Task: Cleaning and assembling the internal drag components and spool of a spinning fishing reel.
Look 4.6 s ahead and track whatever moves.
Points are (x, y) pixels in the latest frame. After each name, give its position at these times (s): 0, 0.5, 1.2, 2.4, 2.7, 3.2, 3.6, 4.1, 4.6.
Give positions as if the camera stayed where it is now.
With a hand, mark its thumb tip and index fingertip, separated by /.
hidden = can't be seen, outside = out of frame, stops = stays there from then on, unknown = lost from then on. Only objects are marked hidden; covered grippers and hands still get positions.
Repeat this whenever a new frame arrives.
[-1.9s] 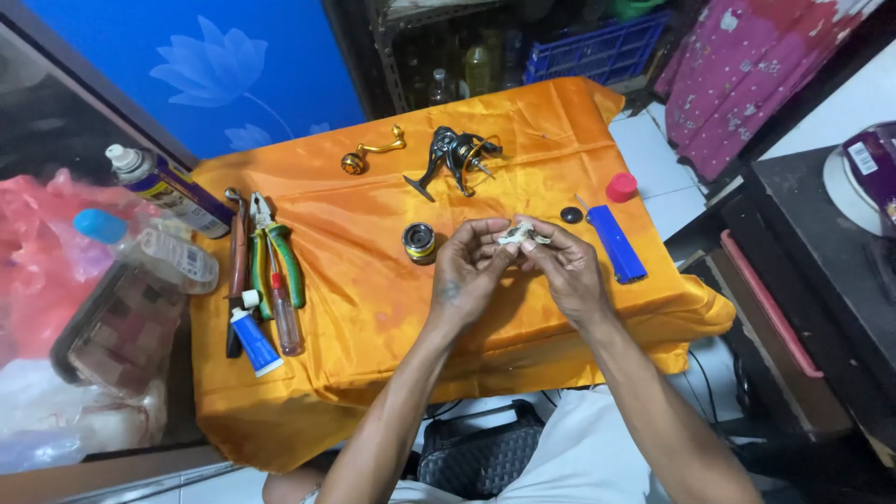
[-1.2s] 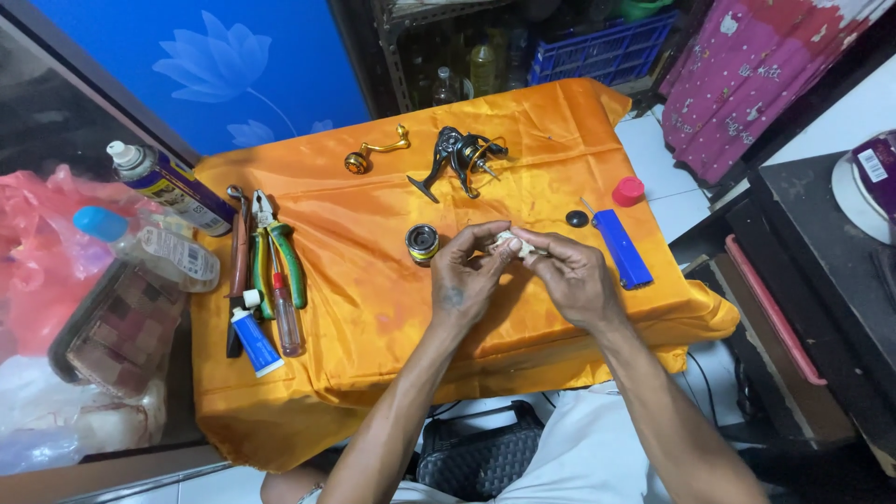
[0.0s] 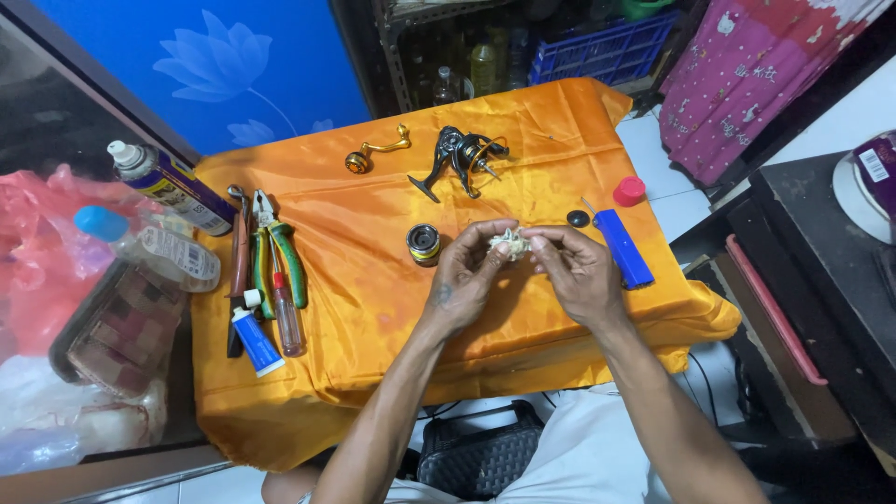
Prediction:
crumpled white tissue: (511, 245) (508, 248) (501, 244) (460, 279) (451, 280) (449, 281) (450, 278) (460, 268) (471, 269)
left hand: (509, 246)/(511, 218) (509, 254)/(508, 215) (492, 245)/(497, 220) (445, 279)/(466, 258) (453, 285)/(452, 250) (456, 290)/(454, 261) (455, 287)/(454, 256) (462, 285)/(455, 243) (488, 264)/(484, 246)
right hand: (533, 241)/(523, 230) (516, 255)/(519, 231) (537, 246)/(545, 224) (534, 235)/(529, 224) (528, 246)/(514, 241) (530, 249)/(515, 241) (505, 265)/(495, 250) (490, 268)/(487, 255) (495, 276)/(484, 257)

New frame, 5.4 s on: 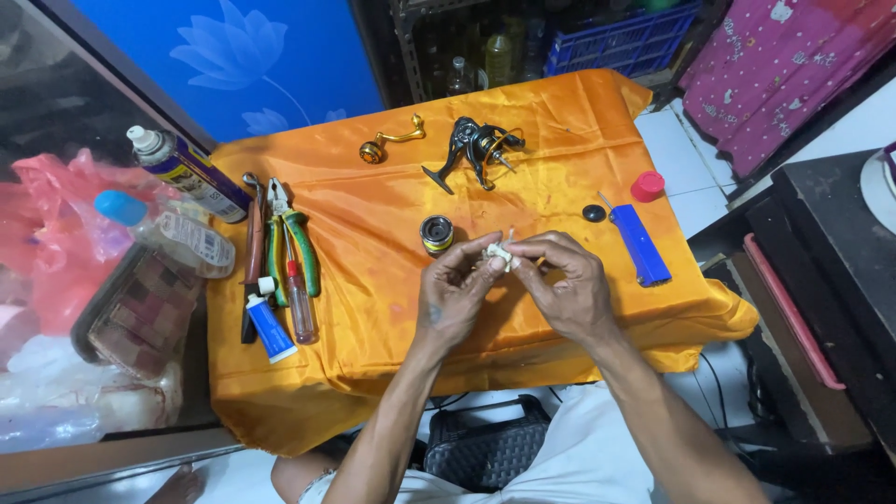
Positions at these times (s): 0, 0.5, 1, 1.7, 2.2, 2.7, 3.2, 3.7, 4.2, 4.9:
crumpled white tissue: (500, 256) (495, 261) (500, 256) (498, 251) (491, 260) (492, 261) (497, 263) (497, 270) (501, 271) (495, 276)
black drag washer: hidden hidden hidden hidden hidden (527, 243) (510, 260) (500, 250) (510, 251) (498, 257)
left hand: (505, 262)/(498, 229) (491, 262)/(489, 219) (497, 257)/(490, 215) (488, 252)/(497, 227) (504, 269)/(490, 223) (503, 276)/(484, 224) (507, 274)/(505, 237) (489, 257)/(492, 234) (502, 267)/(504, 235) (493, 264)/(499, 240)
right hand: (510, 262)/(505, 249) (505, 264)/(498, 243) (513, 256)/(510, 239) (522, 256)/(517, 249) (511, 263)/(508, 245) (530, 257)/(530, 238) (510, 269)/(510, 241) (505, 272)/(497, 255) (506, 260)/(510, 238) (498, 269)/(497, 243)

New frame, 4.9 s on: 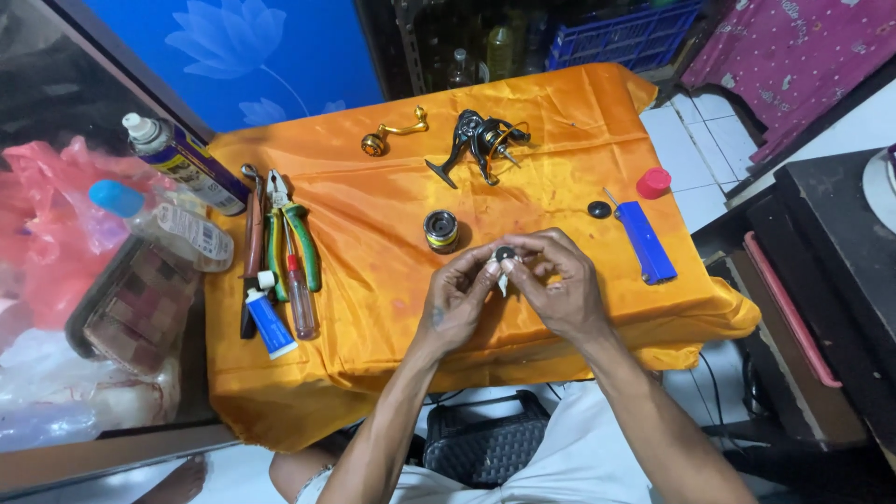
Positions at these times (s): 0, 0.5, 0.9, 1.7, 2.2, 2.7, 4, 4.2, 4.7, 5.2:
left hand: (500, 261)/(506, 237) (503, 267)/(506, 244) (497, 260)/(505, 237) (501, 262)/(507, 238) (505, 268)/(515, 245) (496, 262)/(501, 234) (511, 271)/(521, 247) (508, 269)/(516, 246) (505, 267)/(512, 256) (503, 260)/(503, 262)
right hand: (504, 266)/(503, 240) (534, 241)/(529, 230) (504, 264)/(498, 253) (507, 269)/(499, 265) (511, 266)/(516, 249) (526, 256)/(533, 251) (508, 266)/(508, 246) (511, 263)/(511, 251) (526, 254)/(513, 247) (511, 276)/(510, 268)

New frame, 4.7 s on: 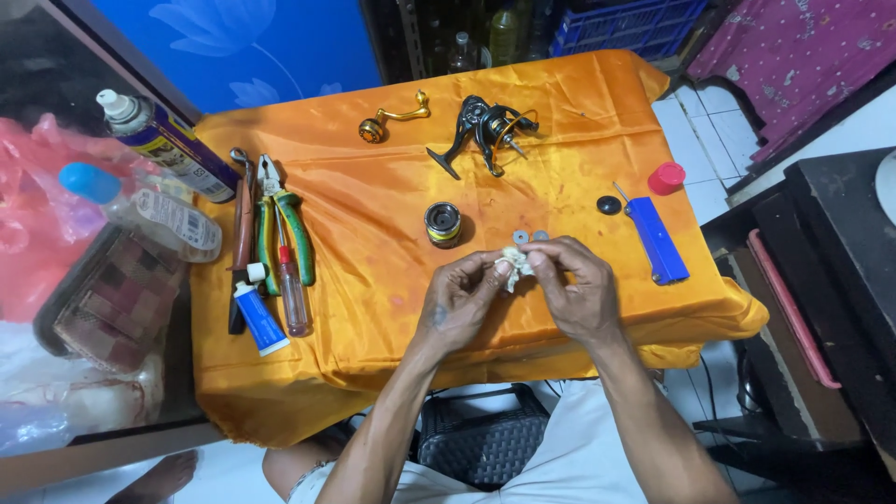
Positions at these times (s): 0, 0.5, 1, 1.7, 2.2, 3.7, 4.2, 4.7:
crumpled white tissue: (514, 263) (505, 262) (507, 258) (514, 259) (513, 270) (487, 241) stops
black drag washer: (515, 262) (515, 263) (515, 263) (514, 260) (514, 257) (538, 236) stops
left hand: (511, 266)/(518, 253) (509, 257)/(508, 260) (511, 261)/(511, 249) (516, 268)/(517, 247) (516, 266)/(526, 245) (481, 251)/(485, 229) stops
right hand: (534, 252)/(519, 244) (517, 275)/(516, 266) (517, 269)/(518, 254) (531, 254)/(534, 238) (516, 267)/(518, 247) (526, 247)/(520, 231) (521, 244)/(519, 232) (529, 230)/(521, 229)

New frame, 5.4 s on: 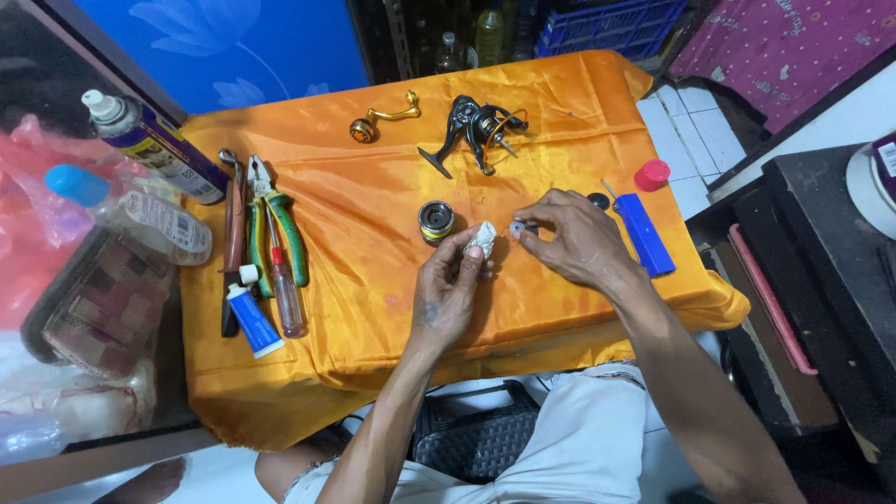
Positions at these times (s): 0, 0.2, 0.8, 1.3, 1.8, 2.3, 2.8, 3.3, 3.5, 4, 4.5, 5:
crumpled white tissue: (483, 239) (483, 239) (482, 239) (482, 239) (482, 239) (509, 270) (510, 267) (508, 266) (506, 263) (490, 250) (495, 259) (498, 248)
silver eared drag washer: (517, 228) (517, 229) (507, 226) (507, 219) (503, 222) (501, 221) (499, 221) (503, 217) (506, 211) (497, 238) (498, 250) (496, 250)
left hand: (477, 249)/(482, 226) (477, 249)/(481, 226) (478, 249)/(482, 227) (478, 249)/(482, 226) (481, 249)/(484, 223) (504, 273)/(501, 236) (504, 269)/(499, 236) (502, 272)/(495, 233) (502, 262)/(502, 220) (493, 255)/(501, 235) (508, 260)/(518, 239) (504, 259)/(514, 239)
right hand: (520, 236)/(517, 220) (524, 236)/(516, 224) (516, 225)/(514, 223) (517, 222)/(509, 222) (511, 224)/(504, 221) (505, 217)/(499, 206) (500, 219)/(496, 208) (507, 216)/(497, 209) (508, 212)/(498, 207) (507, 252)/(492, 242) (505, 258)/(501, 243) (507, 260)/(496, 250)

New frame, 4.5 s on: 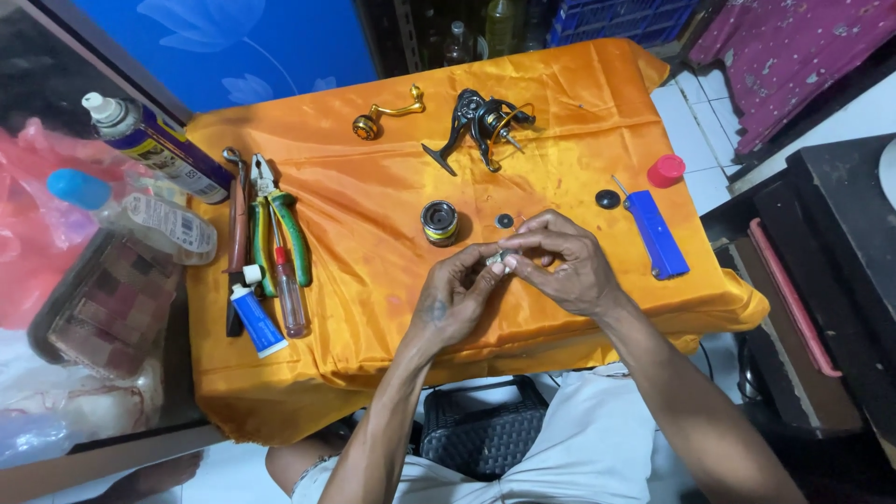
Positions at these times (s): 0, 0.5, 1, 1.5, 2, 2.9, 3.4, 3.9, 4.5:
left hand: (510, 263)/(520, 242) (506, 262)/(517, 241) (496, 259)/(503, 247) (506, 259)/(509, 247) (503, 267)/(512, 241) (499, 260)/(508, 248) stops
right hand: (508, 261)/(503, 245) (508, 264)/(497, 253) (501, 259)/(491, 238) (504, 262)/(499, 244) (502, 269)/(489, 255) (499, 265)/(485, 242) (509, 259)/(499, 253) (515, 245)/(501, 229) (506, 267)/(496, 254)

